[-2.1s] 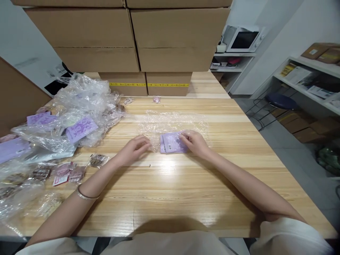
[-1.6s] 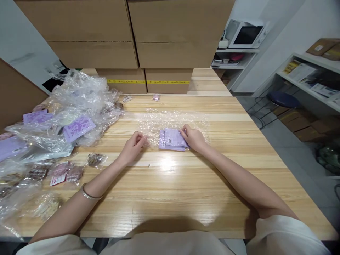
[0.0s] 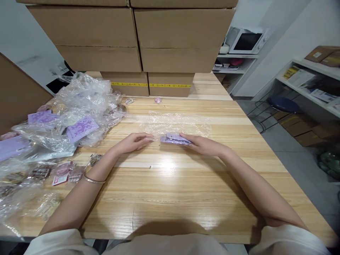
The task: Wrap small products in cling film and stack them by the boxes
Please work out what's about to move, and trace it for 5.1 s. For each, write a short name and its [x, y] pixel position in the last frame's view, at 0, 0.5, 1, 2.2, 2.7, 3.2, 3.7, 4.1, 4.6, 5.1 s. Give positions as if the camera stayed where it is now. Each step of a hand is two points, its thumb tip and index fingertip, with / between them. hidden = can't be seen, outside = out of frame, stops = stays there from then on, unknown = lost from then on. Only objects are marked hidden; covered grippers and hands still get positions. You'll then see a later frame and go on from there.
clear cling film sheet: [176, 129] [179, 137] [179, 137] [178, 137] [177, 137] [179, 136] [178, 136] [176, 140] stops
left hand: [150, 140]/[154, 138] [151, 134]/[149, 140] [151, 134]/[148, 140] [168, 158]/[172, 141] [159, 149]/[169, 141] [149, 146]/[160, 140] [150, 138]/[150, 141] [147, 131]/[145, 131] [162, 149]/[156, 157] [159, 156]/[148, 148]
right hand: [186, 145]/[178, 135] [191, 140]/[191, 148] [191, 141]/[192, 146] [178, 152]/[174, 136] [186, 152]/[173, 138] [195, 151]/[191, 135] [202, 144]/[195, 144] [201, 137]/[201, 143] [176, 150]/[172, 135] [170, 157]/[166, 142]

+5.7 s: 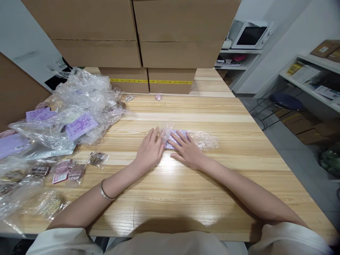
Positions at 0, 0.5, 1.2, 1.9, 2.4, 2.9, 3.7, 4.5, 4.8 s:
purple patterned packets: [174, 140] [176, 139] [176, 139] [173, 139] [173, 138] [175, 140] [187, 131] [198, 92] [199, 93]
clear cling film sheet: [183, 139] [186, 139] [185, 139] [176, 137] [173, 137] [175, 139] [187, 131] [198, 92] [199, 93]
left hand: [165, 144]/[164, 133] [178, 153]/[174, 136] [187, 152]/[183, 135] [181, 148]/[182, 137] [184, 149]/[186, 134] [178, 155]/[180, 136] [166, 129]/[166, 120] [166, 129]/[169, 128] [167, 131]/[170, 130]
right hand: [170, 155]/[167, 141] [175, 159]/[174, 146] [194, 154]/[197, 143] [182, 152]/[185, 131] [176, 157]/[174, 141] [180, 160]/[175, 143] [198, 136]/[199, 133] [205, 94]/[205, 95] [205, 96]/[211, 95]

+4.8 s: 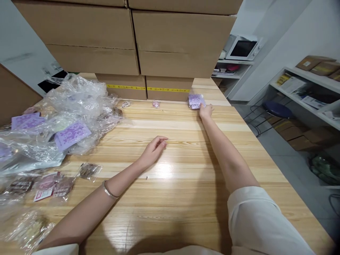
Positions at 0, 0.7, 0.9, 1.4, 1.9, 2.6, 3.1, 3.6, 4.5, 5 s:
clear cling film sheet: hidden [103, 122] [104, 123] [126, 138] [160, 144] [175, 140] [183, 138] [187, 135] [196, 131] [191, 133]
small red and white box: hidden hidden hidden [133, 130] [161, 142] [186, 148] [176, 152] [173, 177] [172, 173] [172, 173]
pink item in clear bag: hidden hidden hidden hidden [135, 137] [159, 141] [159, 141] [159, 141] [161, 145] [156, 156]
brown item in clear bag: hidden hidden hidden [126, 119] [144, 123] stops
left hand: [165, 141]/[167, 139] [128, 129]/[126, 118] [128, 129]/[126, 119] [157, 143]/[163, 132] [184, 166]/[192, 157] [183, 162]/[183, 148] [179, 158]/[177, 147] [182, 171]/[176, 166] [163, 148]/[168, 138] [162, 158]/[154, 151]
right hand: [202, 105]/[208, 103] [188, 131]/[190, 120] [188, 131]/[189, 120] [183, 136]/[179, 127] [177, 145]/[173, 140] unknown

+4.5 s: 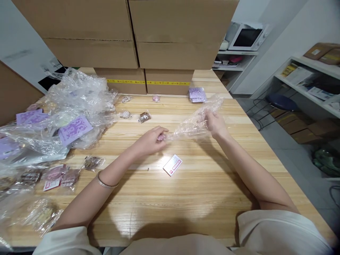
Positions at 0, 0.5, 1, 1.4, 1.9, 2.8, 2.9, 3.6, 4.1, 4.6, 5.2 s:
clear cling film sheet: [195, 123] [191, 126] [183, 126] [183, 127] [185, 129] [182, 127] [183, 129] [180, 138] [180, 142] [179, 142] [178, 137]
small red and white box: [172, 165] [172, 165] [172, 165] [172, 165] [178, 156] [188, 140] [187, 147] [182, 133] [182, 130] [179, 141] [177, 141]
pink item in clear bag: [161, 137] [157, 149] [153, 158] [153, 158] [157, 159] [163, 146] [160, 147] [162, 149] [172, 169] [175, 148] [176, 148]
left hand: [164, 141]/[168, 131] [162, 151]/[155, 144] [157, 123]/[162, 130] [151, 121]/[155, 126] [160, 163]/[153, 158] [167, 144]/[167, 146] [164, 144]/[162, 149] [163, 156]/[161, 149] [173, 179]/[181, 163] [178, 155]/[182, 141] [177, 154]/[175, 153]
right hand: [204, 107]/[204, 116] [207, 114]/[205, 115] [201, 118]/[202, 125] [205, 117]/[208, 122] unknown

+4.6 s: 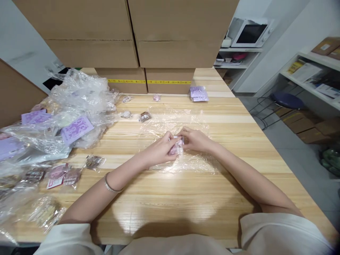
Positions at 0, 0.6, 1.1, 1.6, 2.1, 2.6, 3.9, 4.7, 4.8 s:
clear cling film sheet: [180, 142] [179, 136] [177, 131] [173, 129] [175, 129] [176, 129] [175, 129] [176, 134] [176, 134]
pink item in clear bag: [175, 148] [176, 147] [176, 142] [176, 142] [175, 140] [177, 138] [174, 137] hidden hidden
left hand: [178, 155]/[182, 140] [177, 154]/[175, 152] [158, 155]/[160, 154] [150, 132]/[147, 138] [149, 127]/[144, 126] [176, 153]/[176, 133] [144, 137]/[147, 137] [147, 133]/[146, 133] [146, 133]/[146, 127]
right hand: [181, 146]/[177, 138] [185, 171]/[181, 162] [189, 146]/[189, 147] [195, 129]/[191, 129] [178, 147]/[179, 135] [183, 143]/[184, 131] [199, 145]/[190, 141] [203, 138]/[207, 140] [204, 139]/[205, 136]

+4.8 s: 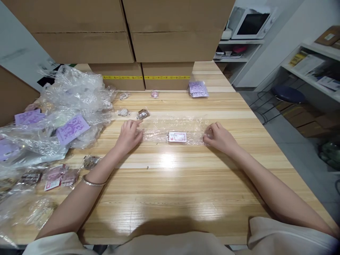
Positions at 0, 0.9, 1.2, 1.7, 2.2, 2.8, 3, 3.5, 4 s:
clear cling film sheet: [175, 132] [173, 134] [174, 135] [175, 133] [177, 137] [176, 135] [176, 134] [192, 138] [192, 137]
left hand: [144, 132]/[144, 125] [146, 131]/[146, 137] [146, 130]/[146, 125] [151, 136]/[158, 133] [154, 133]/[159, 128] [163, 145]/[158, 144] [163, 141]/[160, 138] [185, 148]/[181, 132] [181, 149]/[184, 133]
right hand: [204, 136]/[205, 132] [199, 135]/[195, 135] [199, 133]/[201, 129] [196, 139]/[188, 137] [195, 134]/[194, 130] [182, 150]/[176, 135] [182, 150]/[176, 136] [185, 149]/[180, 144] [181, 156]/[190, 144]

